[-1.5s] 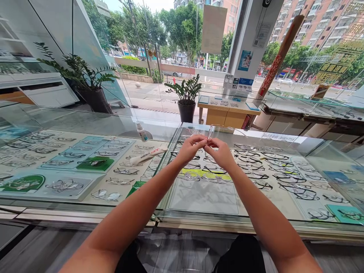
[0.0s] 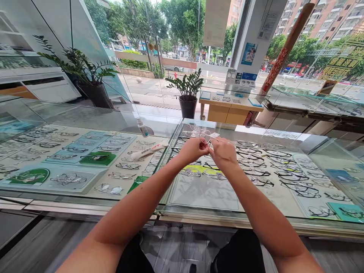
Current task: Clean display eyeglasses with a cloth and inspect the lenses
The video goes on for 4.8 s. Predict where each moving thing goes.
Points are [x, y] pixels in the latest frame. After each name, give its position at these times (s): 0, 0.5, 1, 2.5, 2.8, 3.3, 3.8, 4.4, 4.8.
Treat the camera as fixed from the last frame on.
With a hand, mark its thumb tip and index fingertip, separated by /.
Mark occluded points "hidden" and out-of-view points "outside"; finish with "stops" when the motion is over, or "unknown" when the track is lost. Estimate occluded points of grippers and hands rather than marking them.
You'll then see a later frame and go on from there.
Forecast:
clear thin-framed eyeglasses: [208, 137] [209, 138] [216, 133] [213, 134] [218, 134] [220, 131] [220, 130] [211, 136] [211, 136]
small spray bottle: [143, 128] [143, 128] [143, 128] [143, 128] [144, 128] [145, 127] [180, 126] [194, 136] [194, 136]
left hand: [208, 150]/[205, 151] [209, 149]/[205, 150] [207, 137]/[202, 139] [204, 138]/[201, 141] [152, 119]/[144, 116] [153, 130]/[147, 126] [173, 108]/[182, 128] [198, 122]/[198, 138] [198, 123]/[198, 139]
right hand: [210, 148]/[211, 147] [210, 148]/[211, 147] [210, 140]/[212, 136] [210, 141]/[212, 138] [214, 137]/[213, 137] [218, 133]/[212, 135] [217, 131]/[210, 136] [209, 135]/[203, 143] [209, 135]/[203, 142]

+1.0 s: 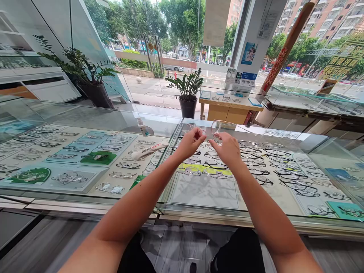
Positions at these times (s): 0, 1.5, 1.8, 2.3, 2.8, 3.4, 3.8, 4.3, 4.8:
small spray bottle: [143, 128] [143, 128] [144, 127] [145, 127] [179, 126] [194, 136] [194, 136] [199, 138] [150, 123]
left hand: [207, 137]/[202, 139] [203, 138]/[201, 140] [152, 118]/[144, 115] [153, 130]/[147, 126] [173, 107]/[182, 128] [198, 122]/[198, 137] [197, 123]/[198, 138] [205, 130]/[200, 142] [160, 124]/[158, 122]
right hand: [210, 140]/[212, 136] [210, 141]/[212, 137] [214, 137]/[213, 136] [217, 132]/[212, 135] [217, 130]/[210, 135] [209, 134]/[203, 142] [209, 134]/[203, 141] [216, 128]/[210, 134] [221, 127]/[214, 130]

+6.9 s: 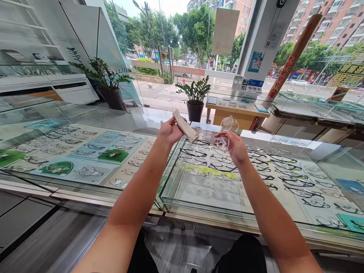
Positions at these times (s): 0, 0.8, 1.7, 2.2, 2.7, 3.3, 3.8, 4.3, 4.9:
beige cleaning cloth: [185, 126] [205, 145] [213, 148] [212, 150] [211, 150] [210, 154] [210, 155] [210, 153] [208, 156]
left hand: [175, 115]/[179, 117] [206, 131]/[217, 129] [216, 134]/[211, 134] [217, 139]/[216, 140] [216, 136]/[213, 138] [219, 142]/[218, 143] stops
right hand: [226, 130]/[219, 135] [225, 132]/[215, 137] [230, 132]/[221, 137] [228, 134]/[218, 141] [231, 134]/[223, 142] [227, 139]/[218, 147] [228, 137]/[219, 146] [230, 136]/[220, 143] [231, 138]/[222, 146]

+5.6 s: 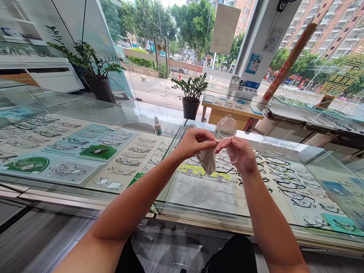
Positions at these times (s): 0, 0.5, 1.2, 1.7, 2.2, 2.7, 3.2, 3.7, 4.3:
clear thin-framed eyeglasses: [229, 136] [223, 138] [224, 137] [234, 132] [245, 129] [244, 128] [236, 131] [234, 132] [230, 133]
beige cleaning cloth: [207, 159] [207, 159] [207, 158] [217, 153] [219, 146] [218, 143] [208, 141] [207, 139] [205, 142]
left hand: [219, 145]/[215, 143] [219, 144]/[214, 143] [219, 144]/[213, 145] [219, 149]/[215, 148] [214, 139]/[207, 142] [213, 134]/[209, 129] [201, 123]/[199, 126] [199, 122]/[197, 126] [198, 121]/[196, 125]
right hand: [232, 141]/[222, 148] [225, 143]/[216, 151] [227, 139]/[216, 147] [236, 132]/[225, 138] [247, 128]/[236, 133] [247, 128]/[237, 131] [238, 131]/[228, 134] [236, 132]/[226, 135] [231, 134]/[221, 138]

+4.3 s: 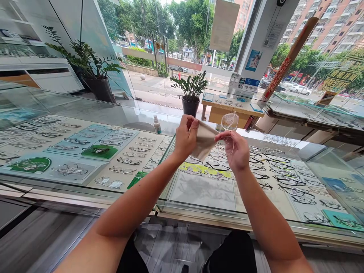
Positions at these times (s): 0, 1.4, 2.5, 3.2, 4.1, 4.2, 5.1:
clear thin-framed eyeglasses: [229, 131] [211, 138] [210, 136] [210, 140] [210, 138] [209, 138] [207, 141]
beige cleaning cloth: [204, 140] [209, 134] [209, 136] [208, 140] [205, 139] stops
left hand: [197, 120]/[195, 124] [208, 124]/[201, 129] [214, 135]/[213, 135] [210, 128]/[210, 139] [215, 137]/[214, 135] [215, 136]/[212, 136] [212, 131]/[208, 137]
right hand: [231, 132]/[220, 136] [209, 138]/[202, 146] [214, 139]/[209, 148] [211, 142]/[209, 152] [213, 140]/[208, 149] [212, 141]/[208, 149] [207, 144]/[203, 153]

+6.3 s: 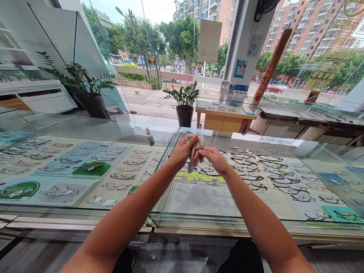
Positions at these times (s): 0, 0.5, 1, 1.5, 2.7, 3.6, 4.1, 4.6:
clear thin-framed eyeglasses: [198, 148] [201, 146] [200, 149] [200, 148] [214, 136] stops
beige cleaning cloth: [195, 149] [197, 150] [195, 152] [194, 152] [205, 155] stops
left hand: [200, 135]/[200, 148] [205, 147]/[204, 146] [200, 135]/[202, 149] [207, 144]/[205, 145] [205, 140]/[206, 150] [212, 153]/[215, 146] [213, 152]/[213, 149] [212, 154]/[212, 149]
right hand: [197, 150]/[195, 161] [206, 147]/[204, 156] [201, 150]/[200, 160] [202, 149]/[202, 158] [215, 136]/[210, 141] stops

